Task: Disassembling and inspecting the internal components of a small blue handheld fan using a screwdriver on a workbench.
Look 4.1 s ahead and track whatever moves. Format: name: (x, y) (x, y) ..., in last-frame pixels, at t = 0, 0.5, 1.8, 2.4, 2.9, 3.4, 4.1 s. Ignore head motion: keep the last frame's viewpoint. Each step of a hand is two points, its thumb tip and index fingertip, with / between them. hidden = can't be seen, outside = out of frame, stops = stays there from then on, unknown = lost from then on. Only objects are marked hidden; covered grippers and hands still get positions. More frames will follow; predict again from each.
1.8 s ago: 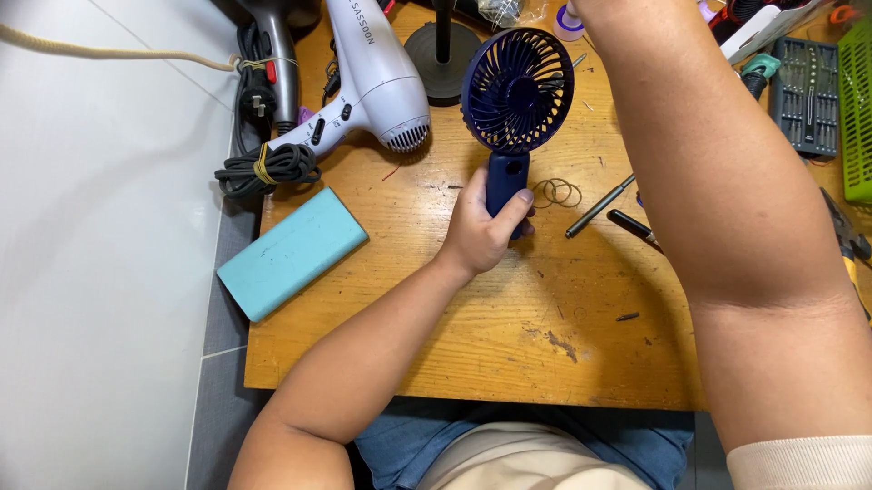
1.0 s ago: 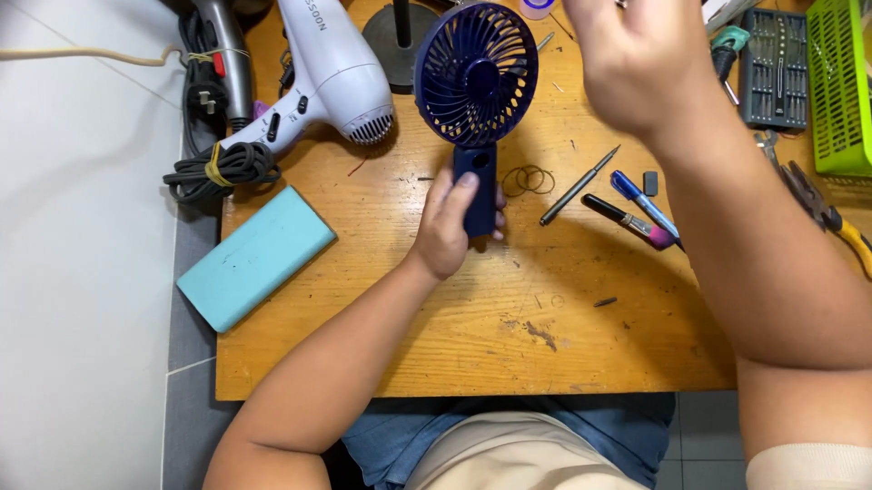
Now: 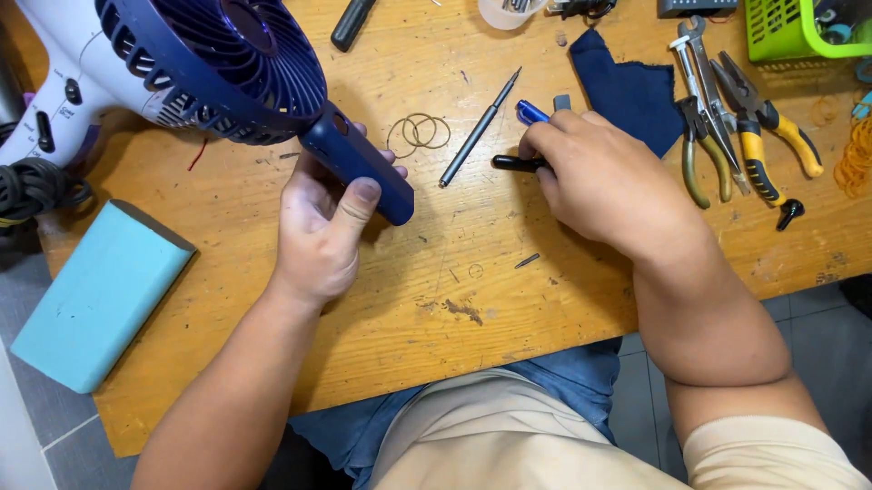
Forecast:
dark blue handheld fan: (272, 93) (331, 122) (236, 163) (244, 167) (254, 175) (211, 164) (282, 135)
gray precision screwdriver: (480, 128) (476, 128) (486, 202) (481, 204) (487, 206) (499, 190) hidden
blue marker pen: (537, 117) (578, 135) stops
left hand: (372, 180)/(356, 133) (405, 200)/(391, 151) (367, 177)/(331, 151) (378, 180)/(335, 151) (394, 188)/(351, 152) (366, 177)/(303, 132) (371, 233)/(358, 160)
right hand: (546, 168)/(533, 151) (498, 133)/(473, 120) (498, 203)/(478, 192) (496, 207)/(469, 193) (494, 207)/(474, 189) (500, 208)/(497, 188) (596, 78)/(634, 90)

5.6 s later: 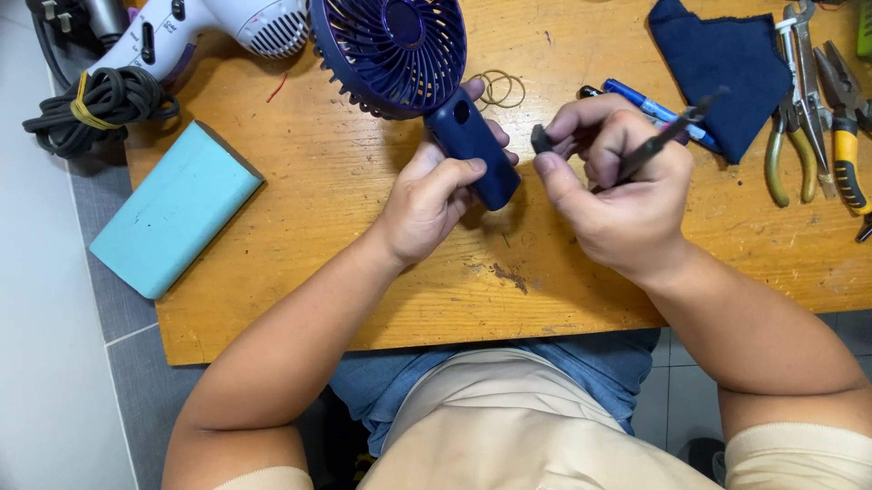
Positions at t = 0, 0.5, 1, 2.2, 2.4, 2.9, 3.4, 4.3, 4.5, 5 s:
dark blue handheld fan: (416, 82) (422, 85) (417, 79) (352, 53) (320, 75) (299, 101) (307, 100) (329, 83) (328, 85) (319, 96)
gray precision screwdriver: (657, 143) (578, 153) (566, 161) (593, 129) (568, 147) (531, 157) (536, 148) (547, 157) (546, 161) (529, 175)
small dark gray rectangular block: (541, 140) (503, 156) (500, 158) (455, 109) (442, 76) (412, 73) (422, 79) (442, 97) (441, 98) (435, 104)
left hand: (480, 164)/(477, 87) (482, 169)/(488, 103) (479, 168)/(484, 114) (422, 119)/(418, 55) (422, 109)/(390, 46) (411, 100)/(380, 73) (428, 108)/(387, 74) (463, 129)/(408, 72) (466, 139)/(410, 76) (458, 150)/(397, 81)
right hand: (540, 161)/(599, 187) (507, 173)/(564, 190) (499, 179)/(555, 197) (585, 153)/(604, 150) (588, 168)/(596, 143) (554, 171)/(546, 153) (557, 162)/(549, 145) (556, 162)/(550, 148) (557, 169)/(550, 148) (541, 188)/(535, 167)

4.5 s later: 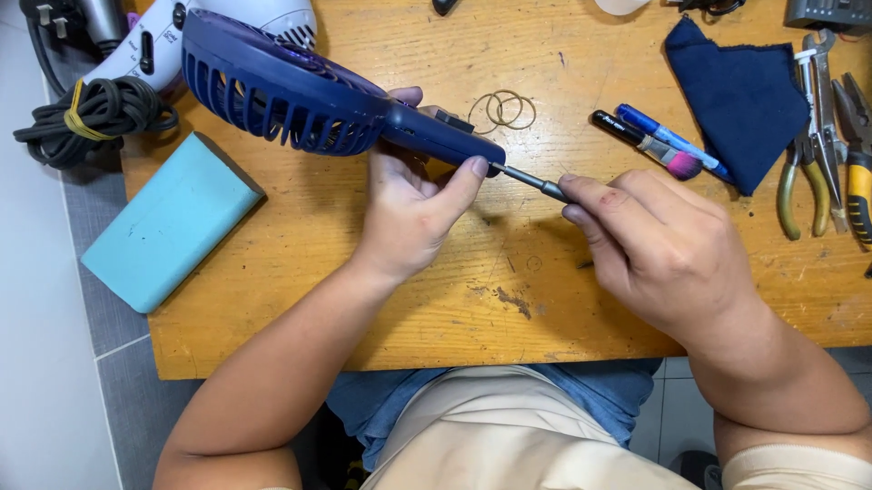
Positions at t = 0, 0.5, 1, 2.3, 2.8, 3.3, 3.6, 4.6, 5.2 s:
dark blue handheld fan: (338, 106) (327, 116) (322, 116) (384, 114) (386, 112) (391, 109) (412, 108) (411, 104) (443, 104)
gray precision screwdriver: (561, 193) (542, 205) (527, 213) (523, 211) (521, 212) (518, 217) (518, 224) (538, 218) (550, 206)
left hand: (478, 165)/(423, 98) (469, 175)/(409, 103) (464, 169)/(405, 106) (477, 190)/(462, 188) (475, 191)/(462, 179) (480, 184)/(469, 177) (474, 196)/(466, 168) (488, 195)/(457, 148) (496, 203)/(461, 140)
right hand: (572, 202)/(566, 180) (554, 219)/(549, 198) (538, 226)/(533, 203) (539, 221)/(529, 210) (539, 219)/(526, 213) (539, 225)/(522, 217) (537, 233)/(524, 223) (548, 234)/(548, 214) (557, 221)/(558, 201)

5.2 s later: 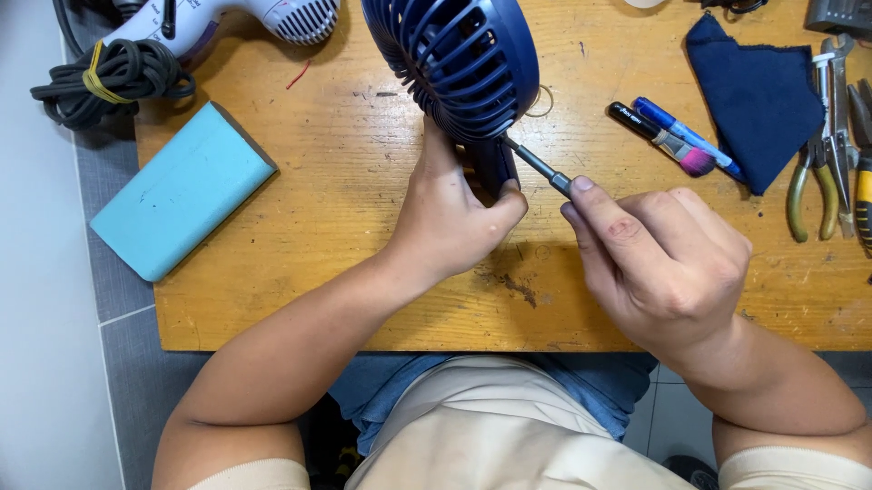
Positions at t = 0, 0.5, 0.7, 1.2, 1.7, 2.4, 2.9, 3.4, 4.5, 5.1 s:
dark blue handheld fan: (463, 82) (498, 85) (501, 84) (515, 83) (487, 82) (479, 90) (471, 89) (468, 75) stops
gray precision screwdriver: (567, 188) (583, 192) (585, 185) (599, 182) (594, 179) (576, 161) (570, 166) (572, 160) (589, 157) (586, 158)
left hand: (511, 185)/(479, 120) (499, 187)/(476, 126) (503, 186)/(481, 117) (504, 188)/(478, 143) (518, 197)/(494, 150) (531, 202)/(515, 143) (528, 201)/(505, 151) (530, 200)/(506, 144) (531, 204)/(495, 150) (530, 203)/(494, 147)
right hand: (573, 203)/(576, 182) (590, 206)/(593, 182) (595, 200)/(595, 178) (601, 190)/(608, 176) (598, 191)/(607, 172) (583, 174)/(589, 152) (573, 179)/(581, 155) (577, 177)/(582, 156) (590, 169)/(600, 155) (587, 170)/(598, 160)

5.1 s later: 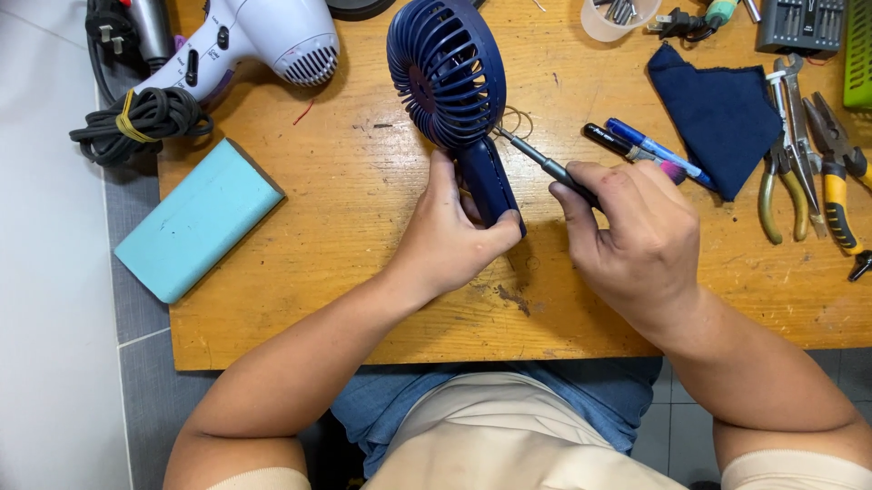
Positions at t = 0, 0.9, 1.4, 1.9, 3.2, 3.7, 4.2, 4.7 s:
dark blue handheld fan: (456, 109) (405, 91) (426, 91) (430, 95) (421, 85) (418, 86) (392, 92) (397, 106)
gray precision screwdriver: (559, 173) (534, 209) (545, 217) (545, 217) (545, 217) (545, 217) (545, 217) (541, 206)
small dark gray rectangular block: hidden hidden (493, 152) (497, 162) (495, 160) (495, 165) (479, 148) (454, 125)
left hand: (513, 216)/(479, 168) (474, 174)/(437, 122) (491, 180)/(460, 107) (487, 190)/(461, 113) (476, 190)/(456, 108) (479, 197)/(459, 110) (463, 180)/(447, 102) (422, 168)/(452, 105)
right hand: (560, 184)/(569, 174) (537, 218)/(550, 200) unknown

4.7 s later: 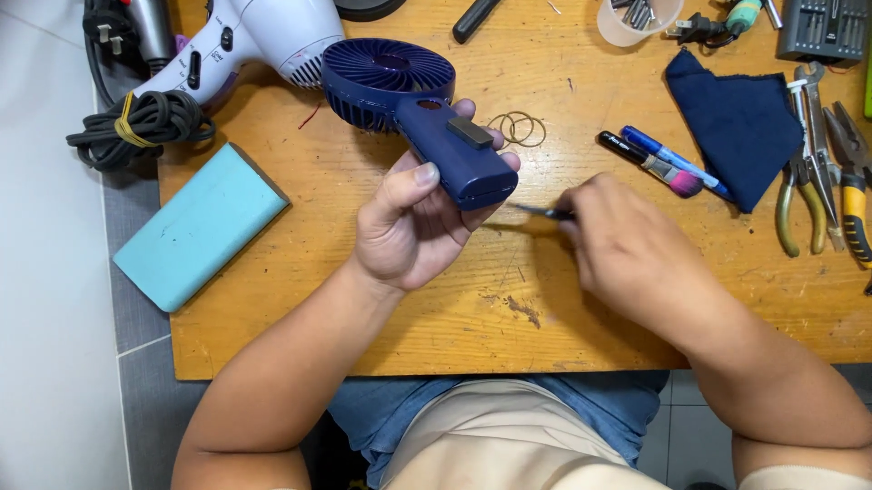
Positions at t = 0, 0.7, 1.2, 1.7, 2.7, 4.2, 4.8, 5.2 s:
dark blue handheld fan: (411, 112) (403, 117) (382, 116) (382, 115) (461, 122) (448, 122) (428, 115) (424, 111)
gray precision screwdriver: (556, 214) (581, 211) (588, 211) (593, 215) (587, 247) (595, 244) (601, 240) (601, 237)
small dark gray rectangular block: (470, 132) (469, 131) (472, 132) (475, 134) (472, 162) (477, 151) (473, 146) (474, 144)
left hand: (437, 177)/(468, 110) (446, 175)/(456, 114) (463, 185)/(445, 108) (467, 189)/(448, 105) (424, 190)/(510, 133) (440, 184)/(500, 124) (444, 186)/(479, 112) (445, 184)/(473, 113)
right hand: (568, 230)/(574, 211) (599, 230)/(593, 203) (595, 227)/(596, 208) (599, 227)/(600, 211) (599, 263)/(594, 233) (604, 257)/(604, 234) (612, 254)/(612, 231) (608, 253)/(611, 230)

